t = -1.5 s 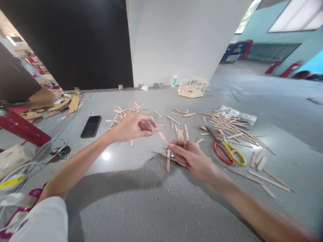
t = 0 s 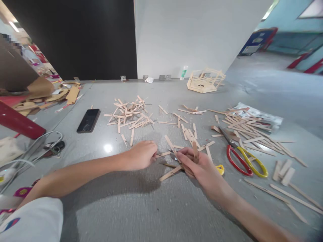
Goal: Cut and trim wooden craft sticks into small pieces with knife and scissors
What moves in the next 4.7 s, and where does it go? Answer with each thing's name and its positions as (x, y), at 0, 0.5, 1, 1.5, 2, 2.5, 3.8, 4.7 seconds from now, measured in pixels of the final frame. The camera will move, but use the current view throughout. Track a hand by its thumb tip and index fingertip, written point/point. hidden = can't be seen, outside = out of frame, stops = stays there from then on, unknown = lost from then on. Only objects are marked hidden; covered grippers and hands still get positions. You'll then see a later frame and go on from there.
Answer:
crossed pair of craft sticks: (164, 154) (163, 151) (165, 147) (174, 150) (178, 153) (171, 156) (166, 164) (160, 151)
crossed pair of craft sticks: hidden hidden hidden hidden hidden hidden (145, 121) (163, 120)
small bunch of craft sticks: (172, 147) (173, 145) (184, 137) (177, 146) (188, 153) (186, 135) hidden hidden
left hand: (154, 159)/(153, 159) (152, 153)/(154, 157) (159, 147)/(161, 150) (165, 151)/(168, 154) (184, 162)/(179, 164) (177, 159)/(173, 165) (170, 168)/(173, 170) (168, 156)/(165, 158)
right hand: (176, 152)/(178, 160) (176, 151)/(178, 158) (187, 146)/(191, 156) (182, 153)/(185, 163) (178, 159)/(174, 165) (180, 145)/(182, 147) (153, 117)/(146, 119) (163, 120)/(163, 121)

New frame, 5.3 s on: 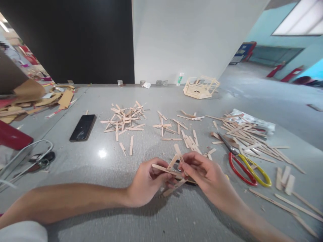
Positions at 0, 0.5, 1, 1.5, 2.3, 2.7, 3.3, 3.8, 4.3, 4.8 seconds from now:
yellow utility knife: (198, 177) (198, 177) (198, 177) (203, 178) (210, 179) (212, 168) (237, 159) (245, 165) stops
black pen: (184, 165) (184, 165) (184, 165) (190, 168) (197, 172) (204, 159) (225, 141) (179, 165) (184, 172) (184, 172)
slim gold craft knife: (190, 185) (190, 185) (190, 185) (190, 185) (190, 185) (190, 185) (205, 193) (201, 194) stops
crossed pair of craft sticks: (169, 168) (172, 171) (171, 173) (172, 171) (144, 132) (149, 135) stops
craft stick with dark mark: (175, 187) (175, 187) (175, 187) (175, 187) (175, 187) (175, 187) (183, 196) stops
left hand: (174, 173)/(169, 173) (177, 176)/(171, 174) (177, 175)/(174, 177) (177, 173)/(173, 174) (142, 133)/(143, 128) (164, 161)/(167, 158) (171, 198)/(179, 196) (166, 195)/(173, 193) (169, 195)/(172, 193) (168, 195)/(169, 194)
right hand: (180, 163)/(181, 164) (168, 141)/(165, 137) (183, 158)/(177, 155) unknown

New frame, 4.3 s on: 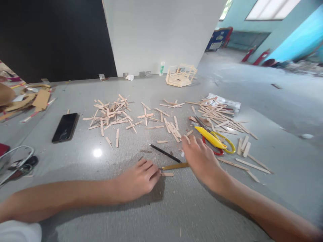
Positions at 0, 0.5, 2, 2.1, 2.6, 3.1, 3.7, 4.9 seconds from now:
black pen: (166, 153) (166, 153) (153, 193) (153, 198) (155, 191) stops
slim gold craft knife: (177, 166) (177, 166) hidden (157, 201) (168, 193) stops
short craft stick: hidden hidden (150, 138) (149, 138) (139, 148) (148, 150) stops
left hand: (154, 175)/(157, 172) (153, 175)/(155, 174) (136, 140)/(142, 141) (136, 139)/(141, 140) (132, 145)/(136, 150) (140, 154)/(145, 157) (140, 157)/(148, 157) (141, 159)/(150, 156)
right hand: (189, 147)/(181, 143) (190, 148)/(179, 139) (157, 200)/(160, 191) (157, 208)/(160, 195) (162, 160)/(157, 155) (178, 137)/(169, 131) (180, 133)/(175, 129) (192, 127)/(184, 118)

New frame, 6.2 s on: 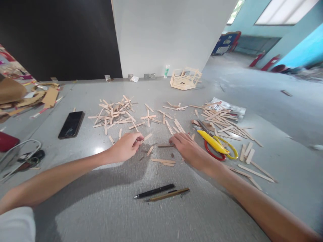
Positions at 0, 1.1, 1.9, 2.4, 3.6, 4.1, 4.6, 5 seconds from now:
crossed pair of craft sticks: (148, 118) (148, 118) (149, 117) (126, 112) hidden hidden hidden hidden
short craft stick: (146, 138) (155, 153) (153, 146) stops
left hand: (139, 143)/(143, 146) (152, 155)/(153, 158) (149, 131)/(155, 126) (129, 119)/(129, 121) (146, 147)/(148, 150) stops
right hand: (178, 146)/(169, 147) (167, 157)/(157, 152) (168, 152)/(160, 149) (167, 152)/(160, 148) (164, 151)/(158, 148) (165, 151)/(159, 148) (164, 152)/(159, 150) (165, 153)/(160, 151)

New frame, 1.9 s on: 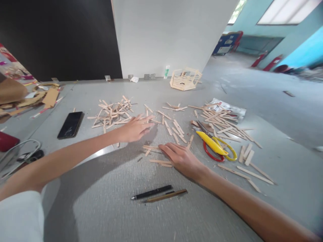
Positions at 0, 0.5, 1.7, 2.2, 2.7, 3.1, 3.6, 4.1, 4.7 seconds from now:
crossed pair of craft sticks: (147, 118) (125, 113) hidden hidden hidden hidden hidden hidden hidden
left hand: (148, 131)/(154, 127) (128, 119)/(128, 122) (144, 148)/(146, 151) stops
right hand: (166, 153)/(158, 150) (165, 153)/(158, 150) (163, 152)/(156, 149) (163, 153)/(157, 149) (162, 154)/(158, 151) (163, 154)/(158, 152) (163, 154)/(158, 153) (182, 136)/(181, 139) (181, 133)/(180, 137)

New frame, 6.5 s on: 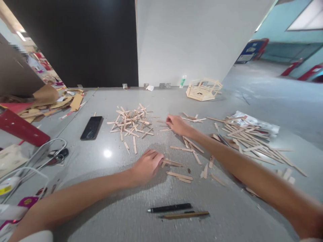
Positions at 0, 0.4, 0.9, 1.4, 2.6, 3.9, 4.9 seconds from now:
thin craft stick: (165, 122) (177, 134) (185, 152) (186, 155) stops
left hand: (161, 160)/(163, 163) (161, 161)/(163, 164) (163, 163)/(164, 164) (134, 128)/(140, 122) (123, 113)/(123, 115) (121, 131)/(123, 122) (111, 113)/(110, 115)
right hand: (163, 123)/(164, 122) (180, 137)/(175, 136) (191, 155)/(187, 156) (193, 154)/(188, 150) (193, 157)/(188, 154) stops

